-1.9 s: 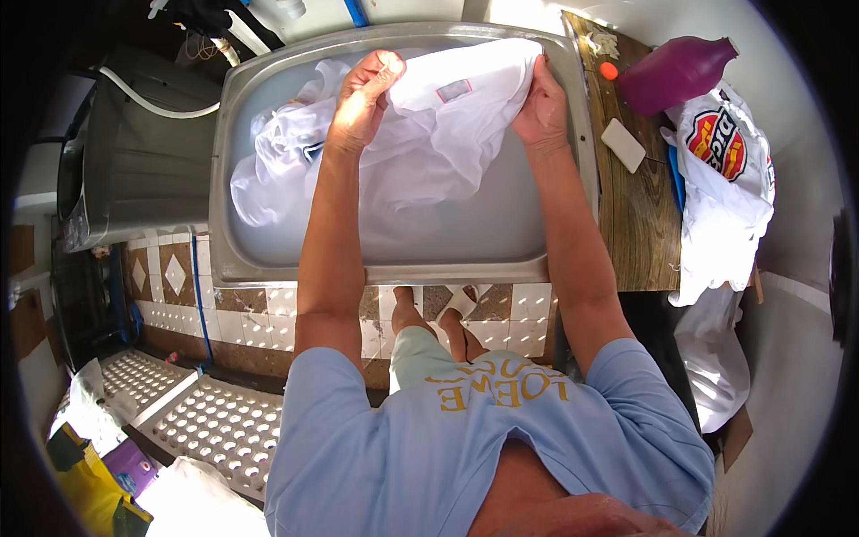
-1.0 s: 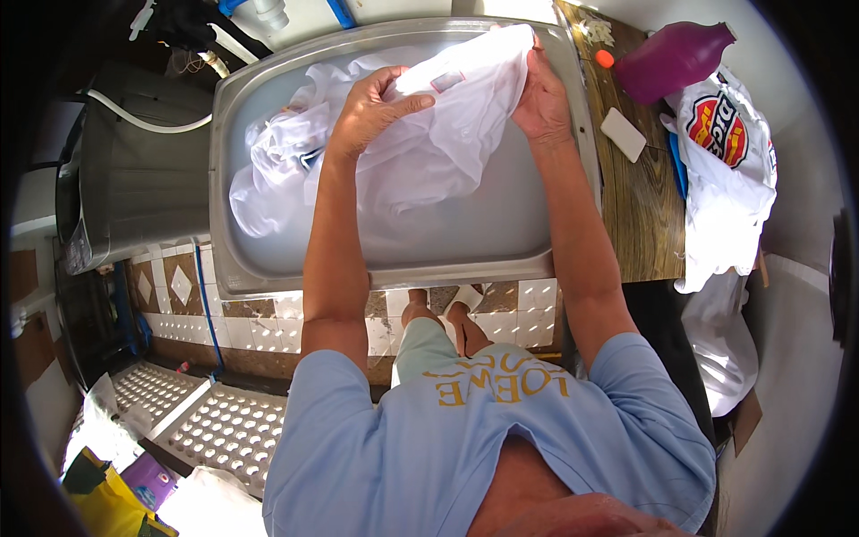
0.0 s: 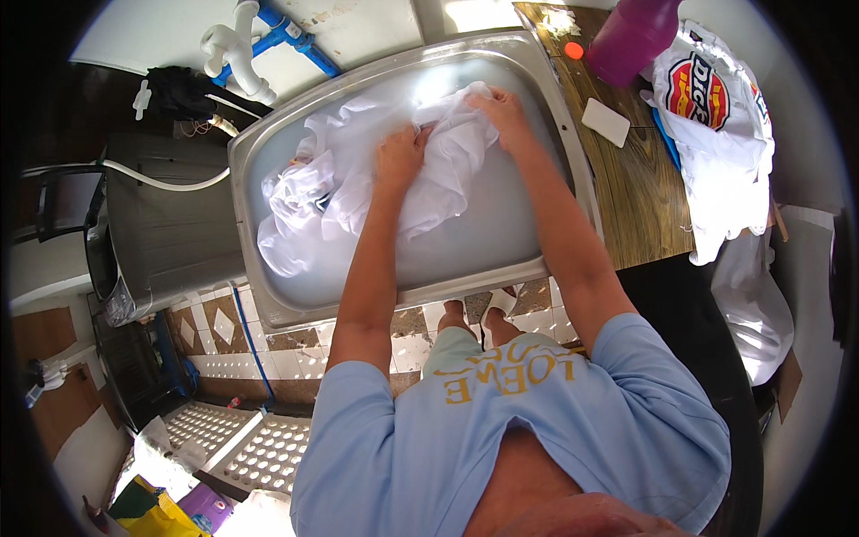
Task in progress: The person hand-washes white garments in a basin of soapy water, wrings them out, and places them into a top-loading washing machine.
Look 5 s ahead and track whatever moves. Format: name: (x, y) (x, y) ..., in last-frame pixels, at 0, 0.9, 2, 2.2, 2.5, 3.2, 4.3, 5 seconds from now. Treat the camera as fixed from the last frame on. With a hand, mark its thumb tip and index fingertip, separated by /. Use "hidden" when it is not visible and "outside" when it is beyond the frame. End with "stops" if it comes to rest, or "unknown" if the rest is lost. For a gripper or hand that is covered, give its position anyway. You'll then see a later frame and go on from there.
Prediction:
white Dickies logo T-shirt: (436, 161) (415, 169) (433, 175) (423, 154) (428, 149) (423, 141) (433, 164) (410, 169)
left hand: (431, 132)/(414, 134) (478, 94)/(462, 112) (475, 86)/(467, 104) (509, 99)/(491, 116) (424, 61)/(403, 95) (397, 71)/(399, 73) (446, 119)/(433, 102) (513, 101)/(488, 121)
right hand: (469, 96)/(474, 99) (483, 90)/(466, 99) (467, 89)/(452, 94) (497, 87)/(481, 99) (516, 64)/(498, 82) (524, 61)/(500, 60) (496, 98)/(510, 91) (474, 92)/(463, 96)

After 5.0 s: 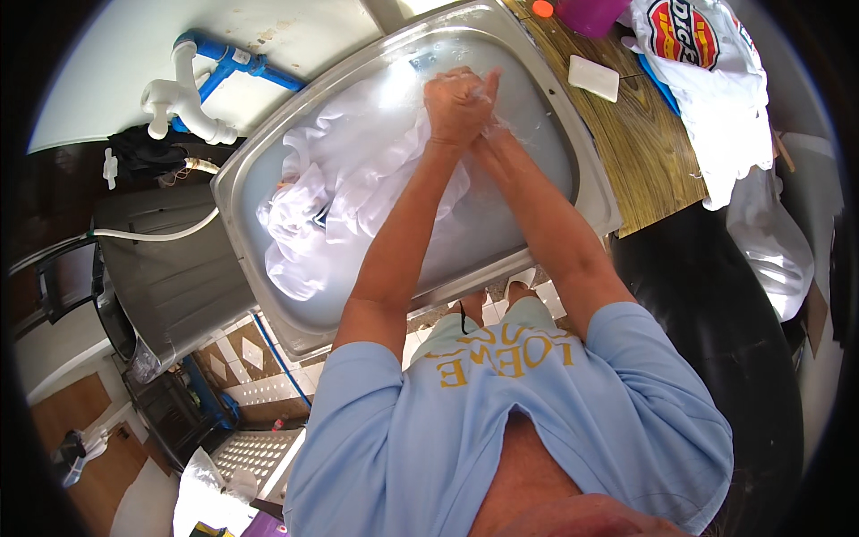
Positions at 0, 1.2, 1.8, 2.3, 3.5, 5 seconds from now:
white Dickies logo T-shirt: (400, 164) (409, 166) (421, 158) (405, 139) (393, 163) (411, 133)
left hand: (494, 72)/(471, 98) (531, 105)/(519, 118) (390, 45)/(393, 79) (317, 54)/(336, 91) (353, 168)/(340, 155) (375, 192)/(380, 177)
right hand: (450, 70)/(439, 76) (471, 79)/(450, 76) (455, 50)/(441, 68) (470, 9)/(453, 22) (454, 142)/(444, 105) (493, 88)/(490, 82)

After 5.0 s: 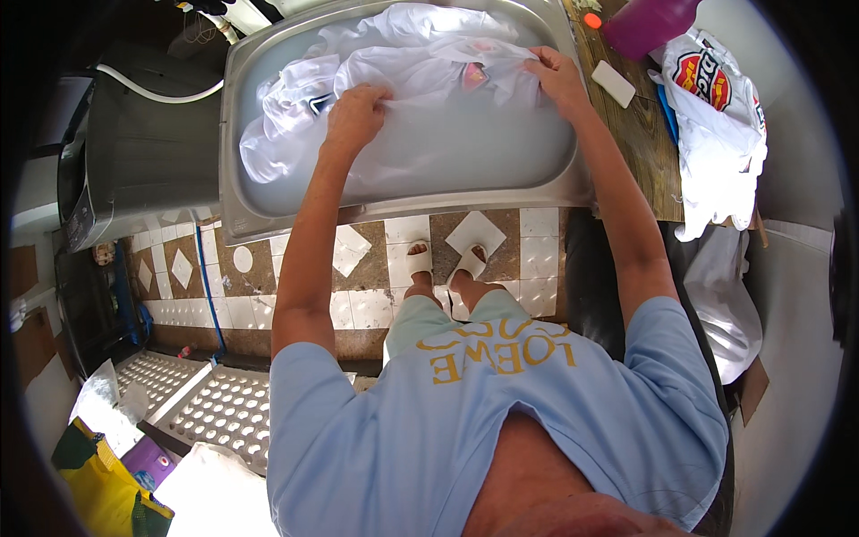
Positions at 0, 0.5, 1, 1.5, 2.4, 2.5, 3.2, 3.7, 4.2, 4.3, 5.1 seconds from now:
white Dickies logo T-shirt: (436, 70) (457, 66) (449, 65) (471, 40) (463, 53) (453, 57) (463, 39) (492, 27) (437, 66) (432, 78) (453, 55)
left hand: (380, 107)/(390, 97) (406, 71)/(405, 49) (392, 45)/(388, 43) (407, 30)/(406, 38) (365, 48)/(357, 47) (357, 41)/(351, 44) outside (418, 85)/(396, 79) (297, 86)/(285, 87) (310, 94)/(316, 95) unknown
right hand: (524, 62)/(523, 58) (548, 64)/(531, 75) (527, 64)/(520, 70) outside outside outside/(523, 1) outside unknown

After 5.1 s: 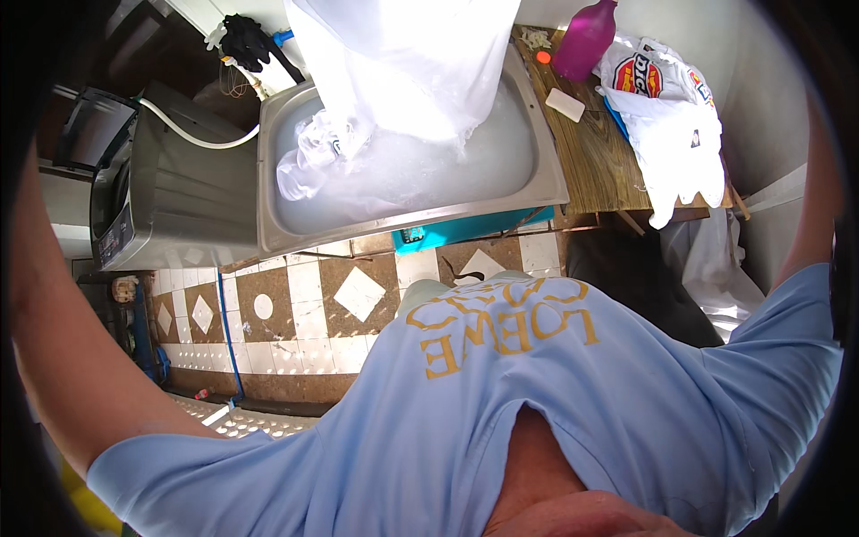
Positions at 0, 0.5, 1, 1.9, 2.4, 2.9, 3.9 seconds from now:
white Dickies logo T-shirt: (431, 97) (439, 79) (438, 134) (453, 141) (447, 139) (448, 124) (453, 116)

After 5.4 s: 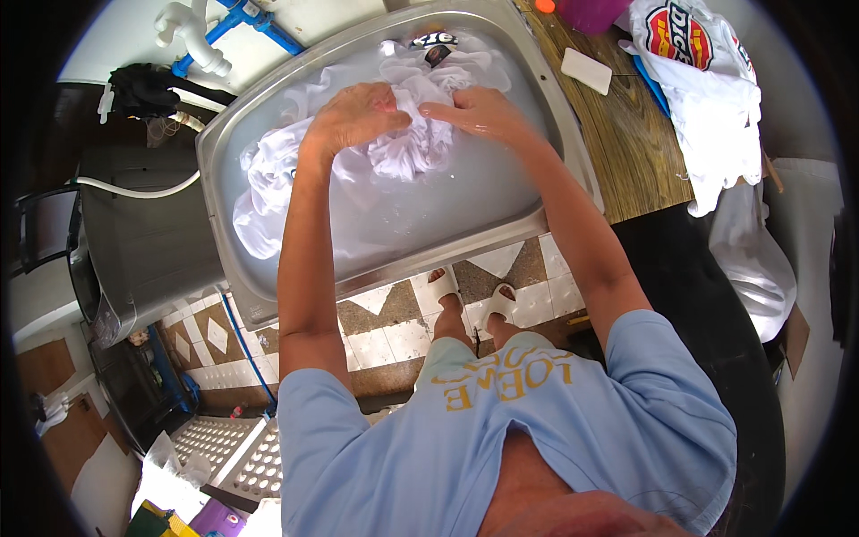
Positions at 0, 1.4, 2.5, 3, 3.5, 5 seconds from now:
white Dickies logo T-shirt: (423, 114) (434, 119) (407, 94) (439, 48) (424, 78) (406, 108)
left hand: (401, 118)/(388, 107) (388, 69)/(382, 62) (419, 77)/(317, 36) (400, 49)/(386, 40) (431, 66)/(424, 10) (381, 131)/(376, 124)
right hand: (434, 109)/(453, 111) (522, 71)/(510, 48) outside outside (421, 99)/outside (410, 109)/(408, 49)

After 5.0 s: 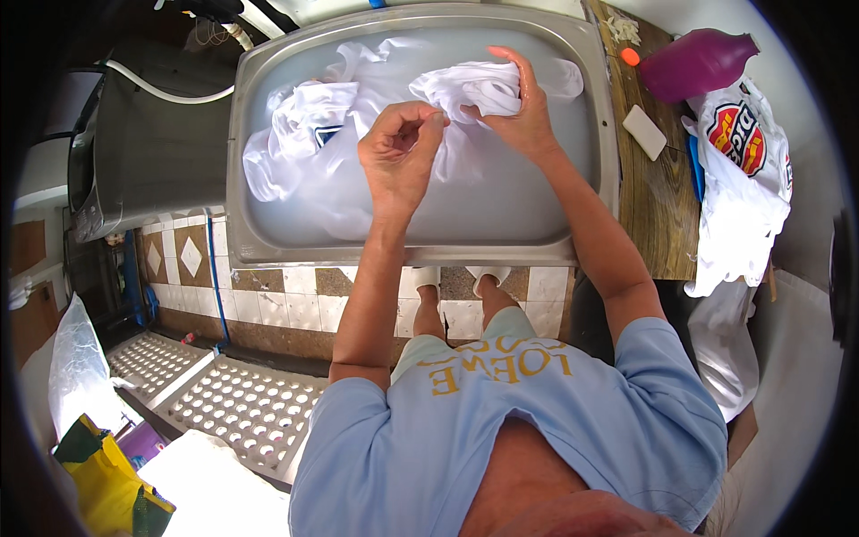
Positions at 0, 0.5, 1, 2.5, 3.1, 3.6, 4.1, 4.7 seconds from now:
white Dickies logo T-shirt: (467, 105) (459, 105) (471, 102) (462, 95) (521, 14) (507, 78) (499, 98) (511, 91)
left hand: (439, 120)/(437, 111) (289, 322)/(287, 327) (293, 315)/(308, 304) (454, 130)/(434, 85) (499, 56)/(452, 9) (506, 85)/(460, 22) (456, 67)/(453, 65) (550, 123)/(553, 116)
right hand: (470, 107)/(493, 50) (469, 105)/(492, 47) (478, 100)/(500, 50) (463, 77)/(483, 64) outside (597, 72)/(551, 40) (561, 52)/(531, 42) (518, 70)/(488, 68)

